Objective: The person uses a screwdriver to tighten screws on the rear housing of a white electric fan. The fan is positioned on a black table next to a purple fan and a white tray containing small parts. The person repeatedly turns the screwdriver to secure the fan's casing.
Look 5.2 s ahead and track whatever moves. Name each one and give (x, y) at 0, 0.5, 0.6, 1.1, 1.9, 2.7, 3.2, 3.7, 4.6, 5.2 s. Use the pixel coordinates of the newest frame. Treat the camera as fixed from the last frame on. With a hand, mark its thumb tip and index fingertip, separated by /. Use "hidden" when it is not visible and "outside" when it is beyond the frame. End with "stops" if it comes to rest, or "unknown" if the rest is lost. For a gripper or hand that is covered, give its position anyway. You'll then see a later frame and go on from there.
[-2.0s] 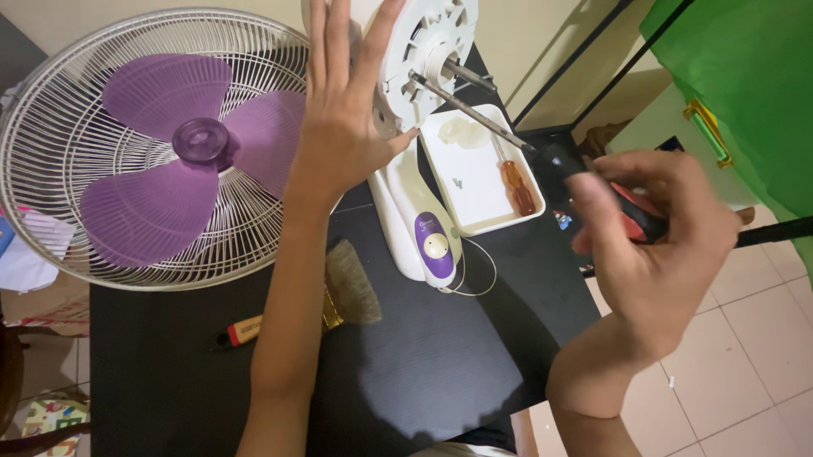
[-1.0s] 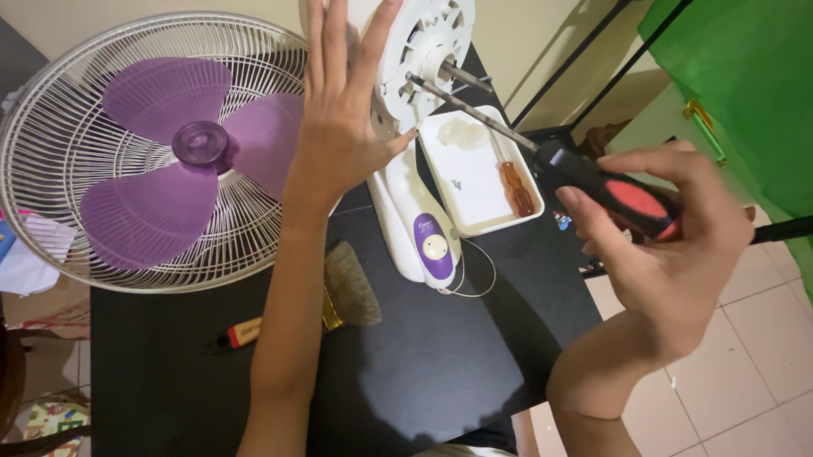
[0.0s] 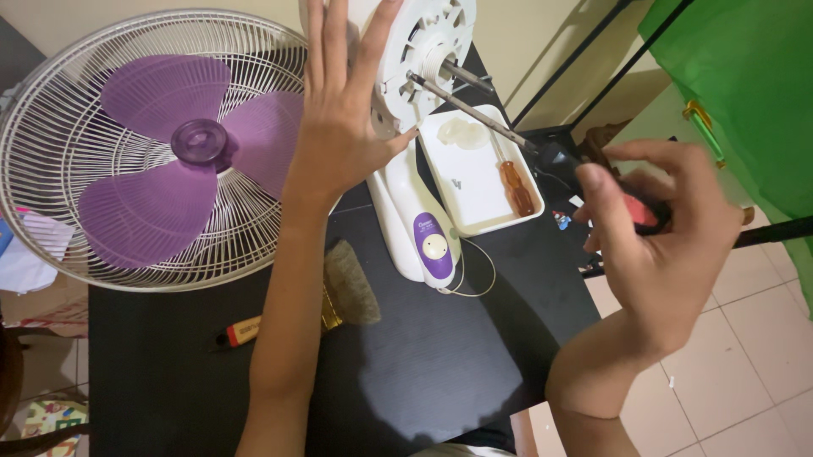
left hand: (415, 129)/(387, 17) (416, 127)/(386, 14) (420, 127)/(387, 15) (403, 93)/(389, 18) (398, 89)/(390, 16) (402, 91)/(394, 20) (403, 91)/(396, 21) (403, 90)/(408, 70) (405, 90)/(409, 80) (403, 88)/(407, 83)
right hand: (589, 167)/(624, 156) (575, 176)/(614, 159) (589, 168)/(615, 155) (564, 187)/(622, 172) (569, 190)/(611, 165) (598, 163)/(617, 160) (566, 190)/(629, 174) (582, 175)/(653, 155) (573, 189)/(619, 165) (585, 183)/(632, 157)

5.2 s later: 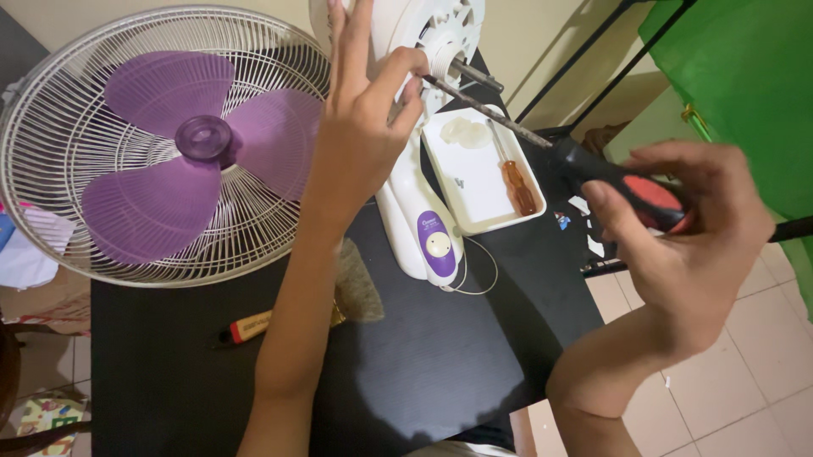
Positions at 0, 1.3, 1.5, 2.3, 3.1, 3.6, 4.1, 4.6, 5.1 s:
black and red screwdriver: (572, 156) (579, 150) (580, 152) (672, 213) (677, 165) (706, 132) (644, 128) (583, 150) (581, 140)
small metal screw: (422, 74) (426, 74) (424, 80) (483, 157) (496, 176) (475, 203) stops
left hand: (411, 83)/(416, 78) (419, 81)/(417, 73) (420, 78)/(420, 74) (470, 149)/(469, 144) (467, 184)/(476, 185) (505, 202)/(504, 197) (417, 128)/(392, 58) (428, 131)/(421, 31) (426, 130)/(428, 38)
right hand: (597, 181)/(645, 155) (599, 179)/(624, 157) (603, 178)/(627, 158) (742, 233)/(754, 222) (707, 177)/(731, 162) (744, 165)/(764, 147) (672, 145)/(697, 134) (617, 158)/(625, 147) (616, 145)/(623, 137)

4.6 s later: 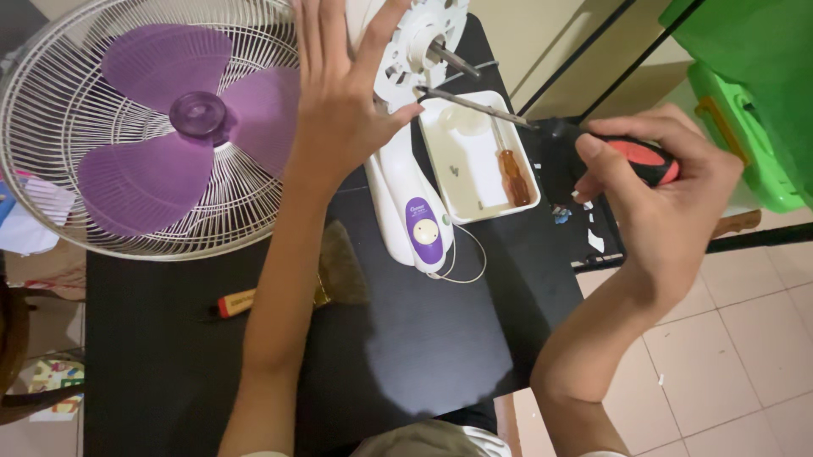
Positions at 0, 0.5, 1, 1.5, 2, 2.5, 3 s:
black and red screwdriver: (559, 133) (557, 123) (552, 122) (542, 134) (539, 133) (537, 136) (532, 134)
left hand: (412, 112)/(399, 5) (410, 111)/(406, 13) (408, 103)/(403, 11) (410, 102)/outside (406, 102)/outside (404, 105)/outside (403, 104)/outside
right hand: (591, 143)/(601, 131) (591, 129)/(599, 121) (586, 127)/(597, 120) (589, 131)/(576, 144) (585, 133)/(579, 133) (602, 125)/(582, 164) (586, 133)/(584, 143)

